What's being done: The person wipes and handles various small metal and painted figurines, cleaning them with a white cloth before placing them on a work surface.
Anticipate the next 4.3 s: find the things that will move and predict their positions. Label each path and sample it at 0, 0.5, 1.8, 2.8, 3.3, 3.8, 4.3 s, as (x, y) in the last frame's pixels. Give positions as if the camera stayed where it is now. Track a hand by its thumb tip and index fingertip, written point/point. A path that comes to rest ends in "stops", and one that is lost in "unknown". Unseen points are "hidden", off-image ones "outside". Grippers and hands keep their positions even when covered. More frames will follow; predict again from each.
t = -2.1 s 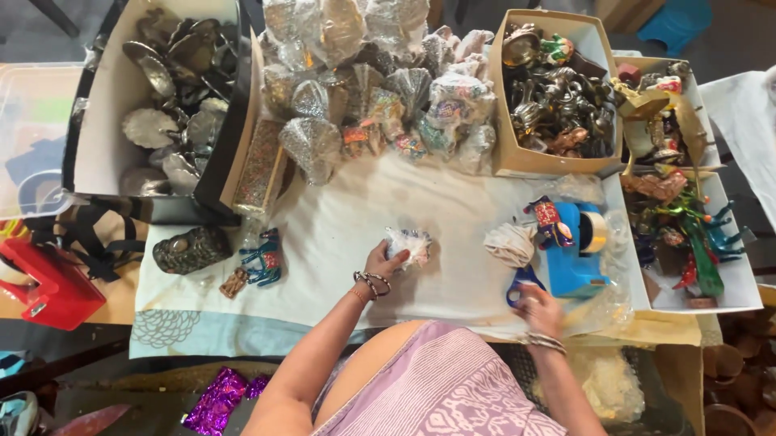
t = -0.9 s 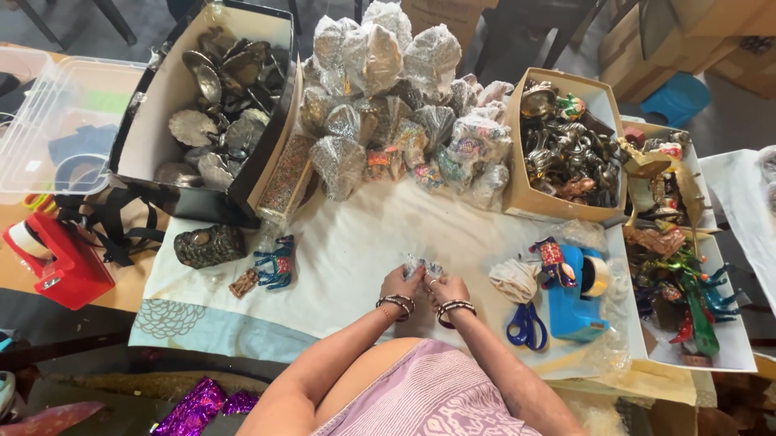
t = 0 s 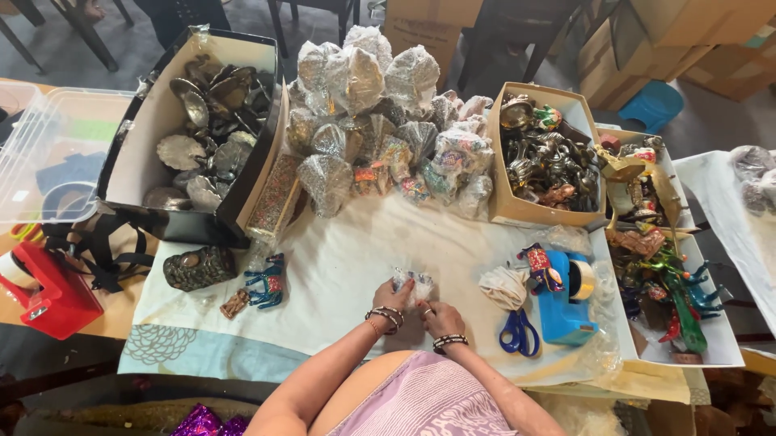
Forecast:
plastic-wrapped painted elephant figurine: (415, 286) (413, 272) (406, 250) (385, 183) stops
left hand: (413, 280)/(406, 284) (412, 260)/(410, 268) (400, 249)/(395, 248) (381, 181)/(370, 183) (372, 187)/(355, 189) (387, 263)/(377, 236) (383, 280)/(376, 253)
right hand: (419, 302)/(422, 317) (422, 301)/(426, 275) (445, 266)/(452, 245) (442, 306)/(451, 263) (441, 305)/(450, 263) (441, 309)/(450, 265) (458, 295)/(461, 275)

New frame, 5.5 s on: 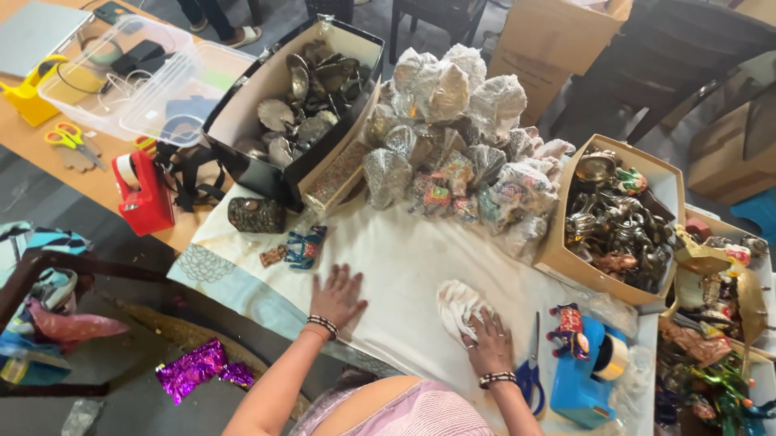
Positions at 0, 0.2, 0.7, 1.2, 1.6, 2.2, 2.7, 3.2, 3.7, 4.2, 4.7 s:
metal leaf-backed lamp: hidden hidden hidden hidden hidden hidden (320, 86) (295, 71) (366, 239) (365, 251) (365, 251)
left hand: (364, 301)/(357, 271) (356, 281)/(348, 261) unknown
right hand: (464, 337)/(472, 315) (463, 336)/(470, 313) (461, 334)/(468, 317) (460, 335)/(468, 318) (460, 330)/(469, 313) (448, 329)/(469, 307) stops

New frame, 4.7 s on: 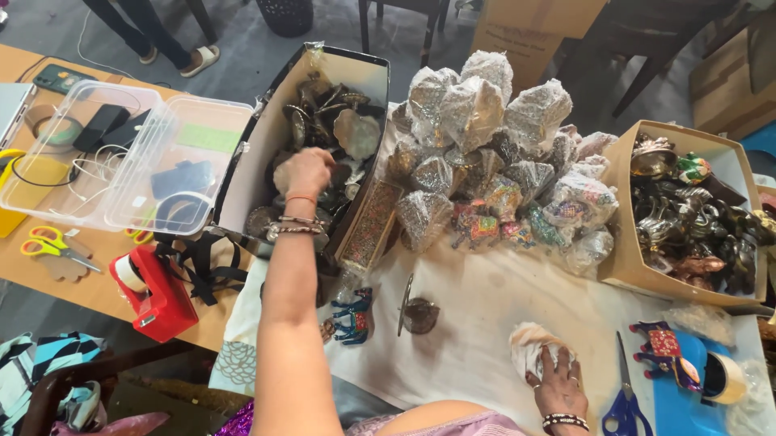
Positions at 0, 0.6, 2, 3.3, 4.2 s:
small metal leaf-backed lamp: (330, 177) (412, 236) (393, 258) stops
metal leaf-backed lamp: hidden hidden (354, 123) (332, 109) (490, 254)
left hand: (330, 164)/(332, 159) (398, 231)/(399, 225) (348, 124)/(342, 129) (308, 87)/(304, 80) (474, 226)/(470, 223)
right hand: (528, 376)/(545, 348) (528, 374)/(544, 347) (521, 372)/(538, 345) (527, 373)/(545, 347) (547, 350)/(553, 341)

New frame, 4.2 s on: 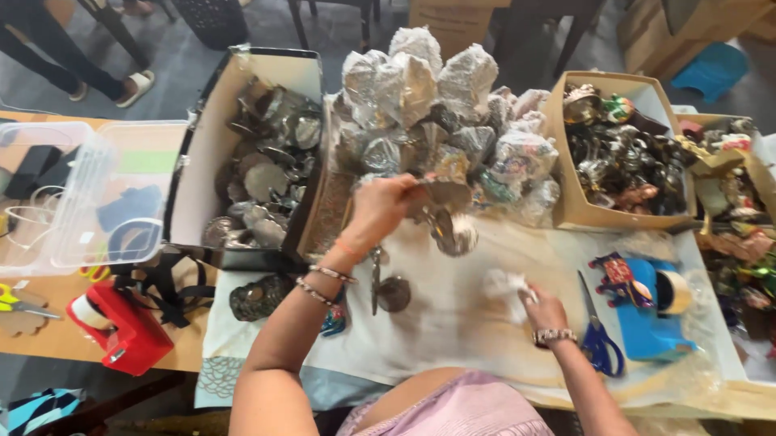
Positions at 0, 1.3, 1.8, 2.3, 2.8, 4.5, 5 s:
white wiping cloth: (507, 292) (483, 263) (483, 266) (482, 288) hidden (503, 266) (500, 270)
metal leaf-backed lamp: (446, 214) (442, 254) stops
metal leaf-backed lamp: hidden hidden (277, 154) (444, 212) (513, 265) (404, 249) (404, 249)
left hand: (416, 188)/(413, 186) (283, 118)/(257, 125) (259, 131)/(260, 144) (380, 236)/(382, 251) (440, 315)/(429, 313) (258, 124)/(256, 125) (298, 119)/(283, 112)
right hand: (520, 293)/(523, 284) (492, 282)/(488, 256) (484, 287)/(487, 259) (485, 261)/(489, 233) (533, 278)/(530, 267) (494, 285)/(497, 282) unknown

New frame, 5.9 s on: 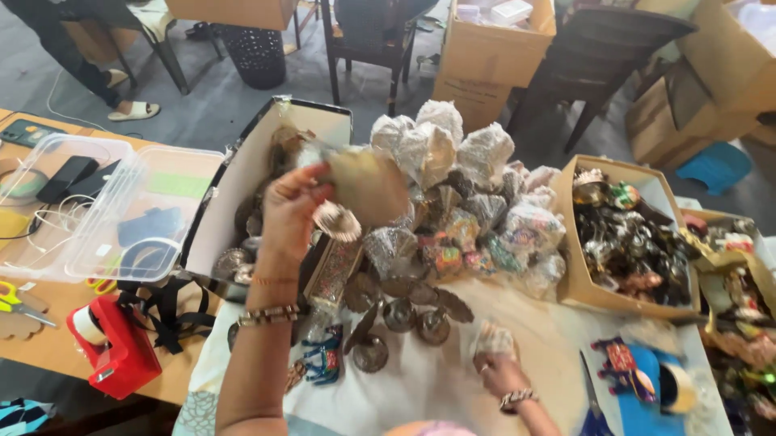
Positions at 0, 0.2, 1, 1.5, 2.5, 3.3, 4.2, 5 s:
metal leaf-backed lamp: (358, 194) (421, 323) (492, 404) (492, 296) (470, 276) stops
small metal leaf-backed lamp: hidden hidden hidden hidden (291, 208) (284, 190) (365, 303) (367, 310)
left hand: (326, 189)/(323, 166) (398, 291)/(406, 274) (492, 368)/(507, 361) (308, 277)/(295, 262) (293, 190)/(285, 186) (285, 185)/(272, 187) (361, 311)/(347, 298) (194, 279)/(169, 274)
right hand: (480, 357)/(482, 356) (495, 350)/(509, 322) (526, 414)/(509, 398) (516, 287)/(517, 274) (478, 333)/(487, 312) stops

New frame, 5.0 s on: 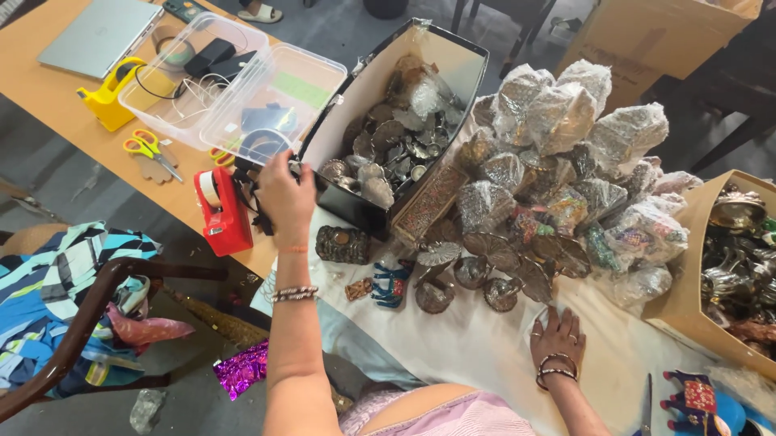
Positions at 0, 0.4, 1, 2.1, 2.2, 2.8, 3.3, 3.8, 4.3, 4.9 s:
metal leaf-backed lamp: hidden (372, 185) (366, 174) (493, 261) (493, 263) (436, 335) (442, 327) stops
blue painted camel figurine: (390, 285) (390, 285) (390, 285) (390, 285) (390, 285) (390, 285) (393, 275) (444, 285) outside outside
left hand: (313, 163)/(296, 152) (363, 175)/(378, 164) (357, 159)/(364, 153) (469, 250)/(465, 246) (466, 256)/(461, 252) (414, 330)/(415, 321) (402, 310)/(401, 286) (440, 279)/(445, 271) (484, 302)/(489, 286) (379, 261)/(375, 244)
right hand: (536, 322)/(554, 306) (536, 323)/(554, 305) (537, 325)/(555, 307) (538, 324)/(556, 307) (538, 325)/(556, 307) (537, 323)/(555, 306) (537, 322)/(554, 304) (558, 348)/(563, 330) outside outside

